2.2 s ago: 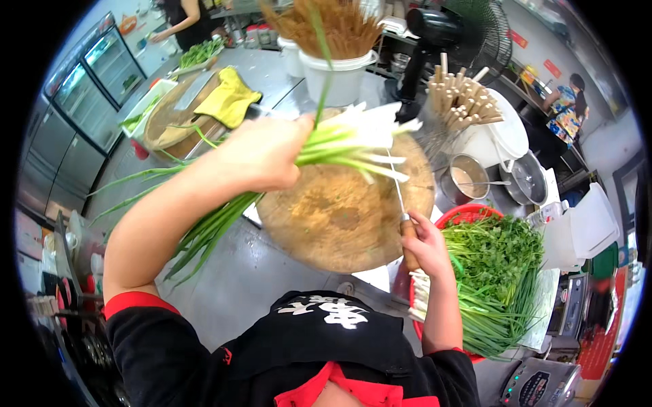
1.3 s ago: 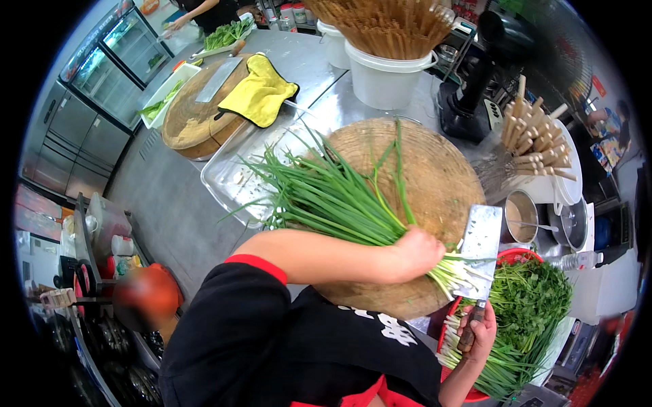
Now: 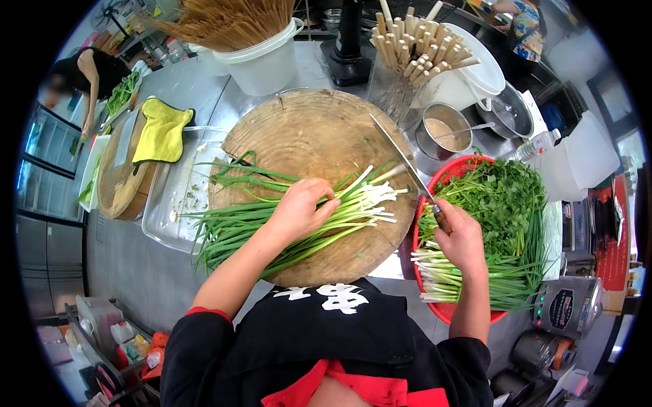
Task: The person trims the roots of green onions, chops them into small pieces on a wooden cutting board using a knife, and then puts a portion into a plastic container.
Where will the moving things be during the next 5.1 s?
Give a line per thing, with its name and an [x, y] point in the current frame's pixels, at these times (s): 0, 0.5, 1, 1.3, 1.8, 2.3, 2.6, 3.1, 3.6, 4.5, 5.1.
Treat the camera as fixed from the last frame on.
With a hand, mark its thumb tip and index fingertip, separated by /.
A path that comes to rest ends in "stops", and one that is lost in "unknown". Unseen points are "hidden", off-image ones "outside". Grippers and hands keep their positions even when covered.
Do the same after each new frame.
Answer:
bunch of green onions: [295, 219] [291, 222] [297, 227] [297, 227] [297, 227] [299, 226] [304, 228] [300, 227] [299, 226] [293, 224] [309, 219]
cleaver with wooden handle: [405, 168] [375, 144] [360, 140] stops
single long green onion leaf: hidden hidden [203, 160] [196, 167] [281, 211] hidden hidden hidden hidden hidden hidden
left hand: [337, 209]/[330, 197] [337, 207]/[331, 206] [197, 178]/[198, 167] [194, 174]/[189, 161] [292, 213]/[286, 208] [281, 205]/[284, 212] [353, 190]/[353, 176] [329, 189]/[331, 184] [324, 252]/[333, 198] [323, 241]/[336, 200] [297, 208]/[306, 197]
right hand: [441, 230]/[438, 202] [435, 187]/[422, 168] [415, 172]/[402, 157] [415, 168]/[402, 156] [359, 205]/[352, 181] [344, 234]/[340, 198] [333, 251]/[334, 210] [334, 250]/[335, 204] [346, 242]/[357, 191] [376, 219]/[379, 206] [395, 222]/[402, 211]

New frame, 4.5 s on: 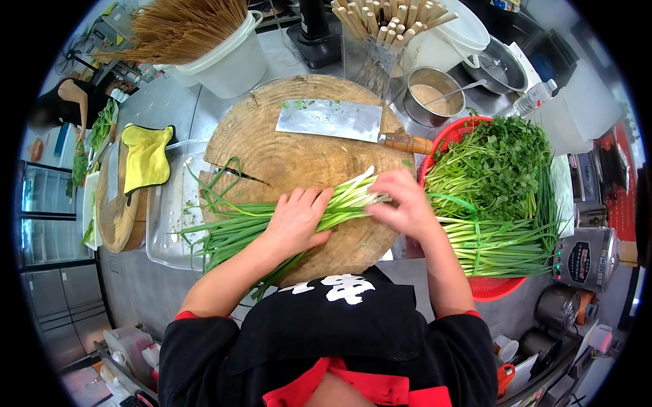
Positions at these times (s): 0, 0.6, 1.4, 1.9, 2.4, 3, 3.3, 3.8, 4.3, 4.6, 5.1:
bunch of green onions: [290, 222] [303, 217] [297, 219] [297, 214] [298, 215] [293, 215] [297, 219] stops
left hand: [324, 235]/[329, 189] [288, 208]/[295, 195] [317, 255]/[311, 192] [304, 240]/[306, 193] [300, 235]/[303, 193] [307, 238]/[306, 196] stops
right hand: [374, 203]/[374, 188] [395, 202]/[400, 189] [379, 198]/[380, 193] [387, 209]/[388, 195] [404, 196]/[404, 189] [389, 192]/[391, 188] [421, 178]/[418, 174] [388, 195]/[388, 189] [394, 198]/[388, 188] [388, 197]/[382, 187] [398, 192]/[402, 190]

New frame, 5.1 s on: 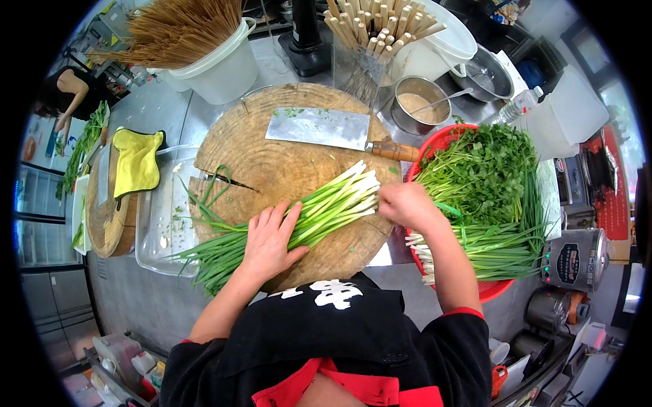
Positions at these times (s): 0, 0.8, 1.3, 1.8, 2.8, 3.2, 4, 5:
bunch of green onions: [285, 226] [285, 230] [288, 225] [289, 224] [274, 245] [272, 242] [283, 222] [277, 222]
cleaver with wooden handle: [333, 130] [333, 130] [333, 130] [333, 130] [333, 130] [333, 130] [335, 128] [375, 171]
left hand: [303, 250]/[297, 205] [306, 252]/[298, 205] [308, 251]/[299, 204] [308, 241]/[318, 211] [334, 222]/[333, 197] [336, 231]/[330, 203] [305, 243]/[305, 202] [314, 244]/[327, 205]
right hand: [386, 199]/[389, 197] [370, 204]/[372, 202] [407, 179]/[404, 179] [407, 178]/[408, 174] [125, 206]/[121, 204] [183, 217]/[170, 197] [398, 159]/[386, 137] [408, 238]/[411, 204]

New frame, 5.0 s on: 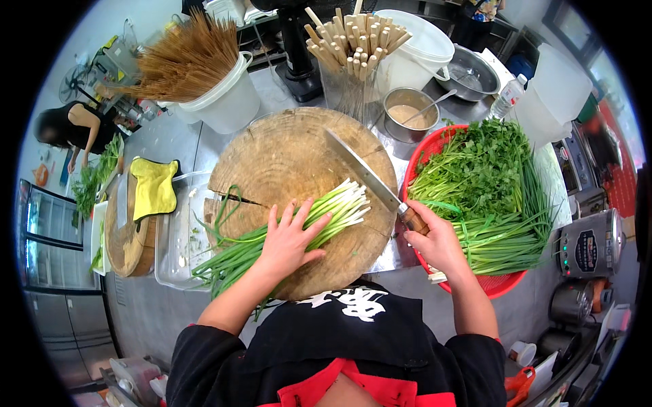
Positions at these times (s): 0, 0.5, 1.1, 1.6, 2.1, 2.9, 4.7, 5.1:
cleaver with wooden handle: [373, 181] [370, 177] [373, 181] [370, 182] [375, 186] [372, 182] [373, 175] [327, 214]
left hand: [321, 253]/[329, 214] [321, 249]/[326, 217] [323, 249]/[323, 228] [321, 260]/[327, 231] [311, 262]/[296, 210] [307, 266]/[288, 211] [311, 251]/[287, 196] [309, 246]/[289, 208]
right hand: [407, 237]/[407, 205] [403, 239]/[404, 205] [403, 240]/[407, 210] [397, 248]/[400, 215] [405, 250]/[410, 218] [400, 246]/[406, 216] [402, 240]/[409, 210] [372, 276]/[370, 241]

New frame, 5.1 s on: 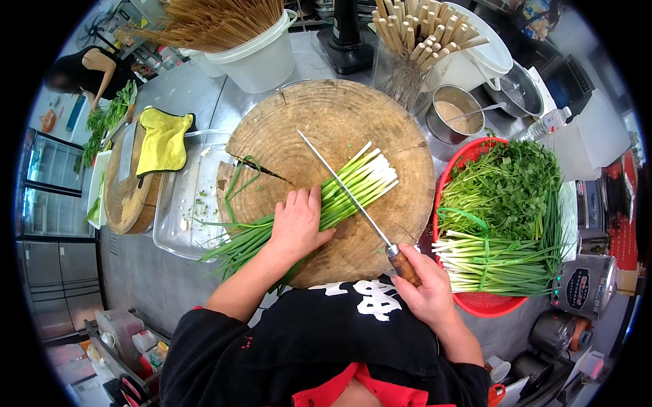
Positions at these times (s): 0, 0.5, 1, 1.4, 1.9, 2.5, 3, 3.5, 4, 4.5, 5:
bunch of green onions: [304, 214] [306, 212] [308, 217] [310, 218] [278, 239] [277, 239] [280, 236] [277, 244] stops
cleaver with wooden handle: [354, 201] [353, 207] [356, 205] [346, 192] [345, 133] [339, 187] [338, 192] [325, 112] [342, 118] stops
bundle of white green-onion stalks: hidden hidden hidden hidden [366, 183] [366, 183] [366, 183] [366, 183] [365, 188] [370, 184] [379, 179]
left hand: [328, 232]/[315, 188] [329, 232]/[317, 190] [331, 236]/[320, 194] [334, 239]/[324, 196] [327, 244]/[325, 207] [321, 238]/[314, 202] [321, 240]/[318, 205] [323, 251]/[324, 215] stops
right hand: [394, 280]/[403, 244] [392, 289]/[399, 249] [400, 293]/[406, 252] [390, 266]/[394, 237] [397, 212]/[401, 176] [383, 263]/[390, 229] [371, 269]/[382, 240] [371, 153]/[381, 130] [378, 200]/[349, 164] [376, 195]/[351, 173] [382, 188]/[370, 167]

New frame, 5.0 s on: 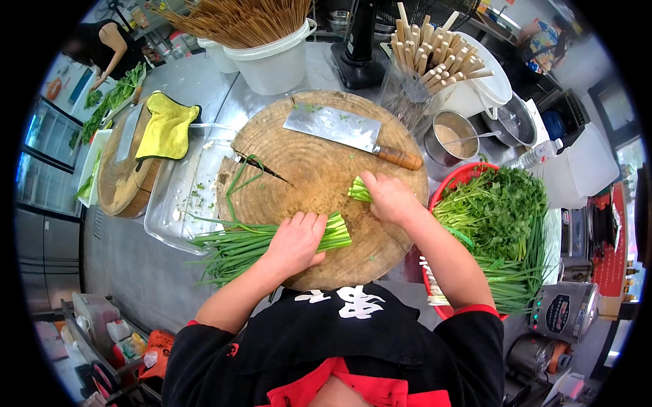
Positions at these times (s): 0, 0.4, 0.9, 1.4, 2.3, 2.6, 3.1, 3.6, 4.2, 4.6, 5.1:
bunch of green onions: [273, 242] [278, 232] [280, 233] [282, 232] [287, 213] [287, 214] [287, 214] [287, 214] [287, 214] hidden hidden
bundle of white green-onion stalks: [375, 191] [408, 181] [372, 180] [381, 172] [426, 282] [413, 325] [419, 361] outside outside outside outside
single thin green onion stalk piece: hidden hidden hidden hidden hidden hidden [410, 359] [450, 406] outside outside [498, 396]
left hand: [319, 254]/[322, 219] [323, 243]/[329, 208] [331, 241]/[337, 207] [328, 239]/[332, 205] [347, 204]/[345, 167] [386, 260]/[397, 218] [416, 357]/[418, 354] outside/[454, 406] outside [487, 405]/[487, 406] [497, 398]/[500, 396]
right hand: [377, 200]/[368, 179] [399, 184]/[398, 160] [378, 189]/[376, 168] [385, 183]/[383, 163] [428, 292]/[427, 252] [412, 334]/[419, 299] [414, 366]/[419, 349] outside/[459, 401] outside outside/[485, 404] outside

